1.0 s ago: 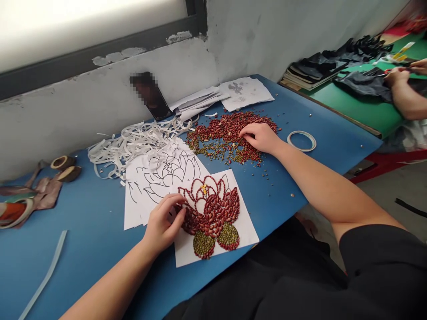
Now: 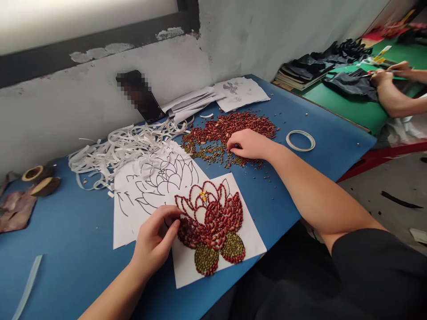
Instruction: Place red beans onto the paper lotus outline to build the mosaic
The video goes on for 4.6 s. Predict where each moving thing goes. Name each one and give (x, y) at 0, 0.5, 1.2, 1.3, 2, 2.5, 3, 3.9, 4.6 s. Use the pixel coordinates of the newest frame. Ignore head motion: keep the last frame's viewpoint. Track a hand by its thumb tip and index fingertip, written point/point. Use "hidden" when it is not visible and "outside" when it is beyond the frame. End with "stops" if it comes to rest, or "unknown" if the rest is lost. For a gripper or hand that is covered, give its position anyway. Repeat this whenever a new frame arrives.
small red bean: hidden hidden hidden hidden (245, 158) (229, 177) (222, 182) stops
right hand: (234, 149)/(230, 153) (248, 147)/(243, 150) (250, 160)/(248, 162) (249, 161)/(247, 162) (250, 160)/(251, 163) (236, 177)/(237, 182) (224, 181)/(229, 185) (225, 182)/(225, 187) (247, 151)/(244, 155)

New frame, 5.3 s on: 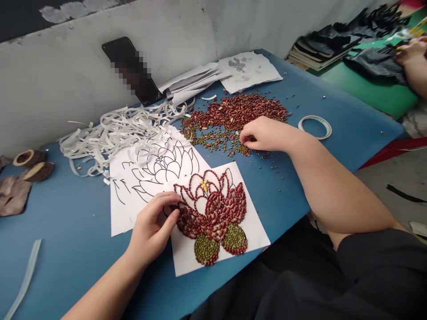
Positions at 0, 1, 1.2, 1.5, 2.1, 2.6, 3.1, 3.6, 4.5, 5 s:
small red bean: (242, 142) (228, 165) (226, 169) stops
small red bean: hidden hidden hidden hidden hidden hidden (245, 152) (228, 166) stops
right hand: (249, 143)/(245, 147) (229, 165)/(229, 169) (226, 170)/(226, 173) (227, 171)/(226, 174) (224, 170)/(226, 174) (251, 146)/(249, 151) (252, 152)/(252, 157) (230, 165)/(233, 169) stops

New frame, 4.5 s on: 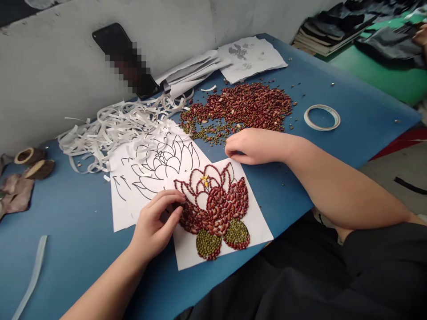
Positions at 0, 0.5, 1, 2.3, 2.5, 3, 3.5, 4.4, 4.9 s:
small red bean: hidden hidden hidden (241, 146) (241, 146) (236, 152) (232, 171) (232, 177) hidden
right hand: (232, 157)/(234, 162) (233, 156)/(235, 161) (248, 134)/(244, 139) (244, 144)/(247, 148) (245, 144)/(247, 149) (238, 151)/(239, 155) (235, 170)/(234, 174) (236, 178)/(234, 183) (239, 177)/(239, 184)

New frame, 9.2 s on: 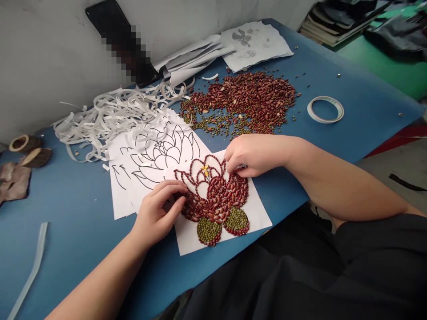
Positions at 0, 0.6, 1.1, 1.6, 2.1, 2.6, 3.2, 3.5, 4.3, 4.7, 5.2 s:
right hand: (237, 170)/(233, 178) (236, 168)/(238, 172) (237, 165)/(239, 168) (239, 163)/(238, 168) (238, 164)/(239, 167) (238, 163)/(239, 166) (238, 164)/(240, 167) (238, 164)/(239, 166) (240, 164)/(241, 168) (236, 167)/(237, 172) (236, 168)/(235, 174)

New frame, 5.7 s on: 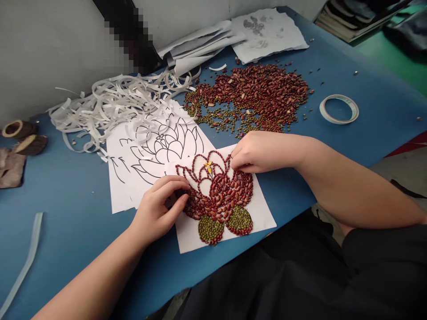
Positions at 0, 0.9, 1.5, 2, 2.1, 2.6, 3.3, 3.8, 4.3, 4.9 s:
small red bean: hidden hidden hidden (255, 132) (253, 131) (248, 127) (237, 164) (237, 164) (235, 165) hidden
right hand: (239, 166)/(243, 173) (274, 112)/(268, 117) (260, 128)/(257, 133) (258, 130)/(257, 135) (257, 130)/(256, 135) (252, 127)/(250, 132) (239, 163)/(241, 167) (239, 163)/(241, 168) (237, 164)/(243, 168) (239, 165)/(244, 167)

